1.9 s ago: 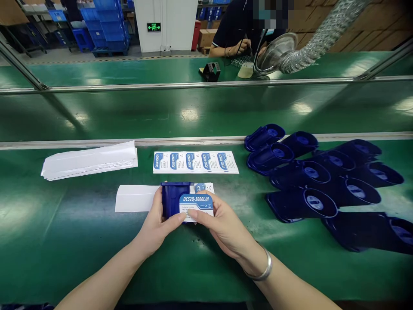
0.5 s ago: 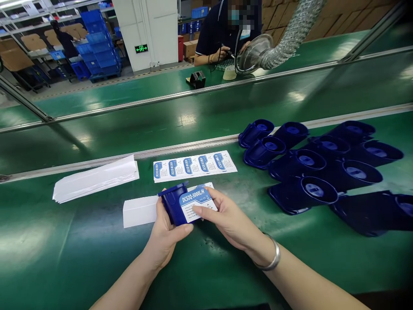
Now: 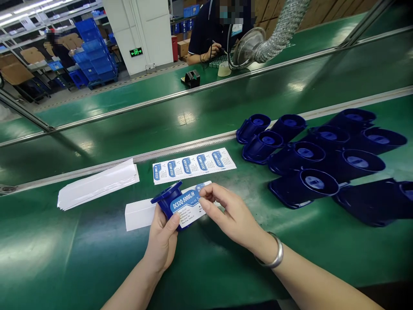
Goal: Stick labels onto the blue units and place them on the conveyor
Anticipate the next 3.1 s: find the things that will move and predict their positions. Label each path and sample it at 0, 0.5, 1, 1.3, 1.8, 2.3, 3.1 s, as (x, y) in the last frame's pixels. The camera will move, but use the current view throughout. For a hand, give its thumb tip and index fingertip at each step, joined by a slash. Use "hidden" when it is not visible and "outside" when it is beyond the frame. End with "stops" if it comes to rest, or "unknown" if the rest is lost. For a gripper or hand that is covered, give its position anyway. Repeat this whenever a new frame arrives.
blue plastic unit: (172, 205) (179, 211) (180, 217) (180, 212) (197, 225) (196, 219) (186, 228)
blue and white label: (188, 208) (193, 217) (187, 225) (180, 217) (196, 231) (193, 220) (184, 237)
left hand: (176, 210)/(171, 192) (184, 219)/(178, 198) (176, 227)/(176, 203) (167, 206)/(185, 202) (185, 215)/(208, 223) (203, 235)/(192, 202) (186, 220)/(188, 206)
right hand: (200, 199)/(202, 203) (203, 201)/(214, 219) (195, 199)/(199, 204) (206, 188)/(201, 189) (204, 197)/(190, 190) (201, 193)/(201, 185) (201, 225)/(190, 198)

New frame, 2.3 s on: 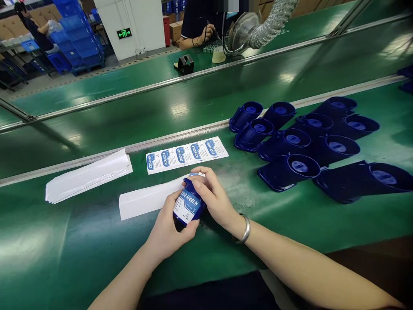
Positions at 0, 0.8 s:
blue plastic unit: (189, 205) (180, 214)
blue and white label: (187, 207) (178, 222)
left hand: (196, 220)/(185, 190) (180, 206)/(181, 193)
right hand: (194, 180)/(194, 173) (194, 210)/(183, 186)

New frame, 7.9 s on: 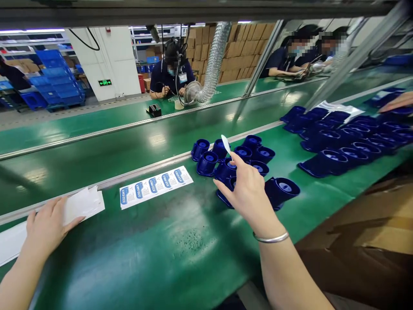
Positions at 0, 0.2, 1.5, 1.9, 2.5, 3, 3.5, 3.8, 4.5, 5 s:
blue plastic unit: (227, 195) (227, 195) hidden hidden (143, 235) (138, 233) (143, 233) stops
blue and white label: (226, 144) (231, 159) hidden hidden (164, 228) (160, 230) stops
left hand: (80, 210)/(70, 196) (103, 220)/(95, 200) unknown
right hand: (218, 178)/(229, 154) (224, 187)/(236, 163) unknown

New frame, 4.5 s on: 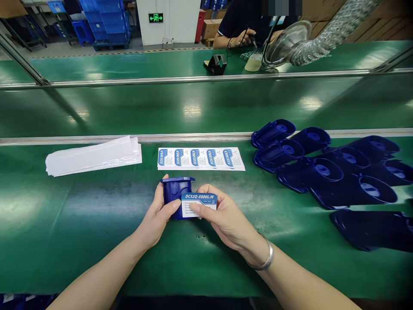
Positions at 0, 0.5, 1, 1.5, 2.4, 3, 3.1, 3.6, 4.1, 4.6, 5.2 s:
blue plastic unit: (177, 197) (177, 196) (177, 196) (177, 196) (177, 197) (173, 199) (172, 198) (166, 189) (173, 196) (180, 204) (192, 210)
blue and white label: (199, 204) (199, 204) (199, 205) (199, 204) (199, 204) (193, 207) (193, 206) (189, 196) (191, 205) (184, 211) (188, 214)
left hand: (178, 196)/(168, 176) (178, 196)/(166, 176) (179, 196)/(168, 176) (182, 199)/(166, 175) (187, 205)/(167, 176) (176, 191)/(166, 176) (180, 194)/(166, 176) (173, 196)/(165, 176) (177, 204)/(175, 187) (170, 206)/(176, 193) (179, 192)/(204, 207)
right hand: (193, 205)/(201, 202) (193, 204)/(201, 203) (193, 203)/(201, 202) (194, 204)/(201, 203) (194, 204)/(200, 202) (187, 208)/(192, 204) (188, 205)/(190, 202) (202, 192)/(200, 186) (208, 191)/(219, 212) (203, 192)/(198, 199) (209, 186)/(193, 172)

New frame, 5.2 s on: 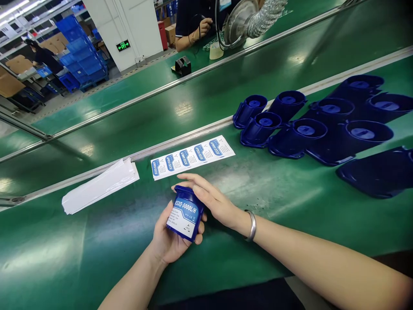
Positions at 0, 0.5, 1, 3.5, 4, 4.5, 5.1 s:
sheet of printed labels: (192, 157) (192, 157) (192, 157) (192, 157) (193, 157) (187, 158) (175, 164)
left hand: (173, 200)/(199, 207) (186, 208)/(187, 196) (176, 203)/(182, 200) outside unknown
right hand: (191, 187)/(179, 177) (191, 188)/(187, 174) (193, 215)/(179, 189) unknown

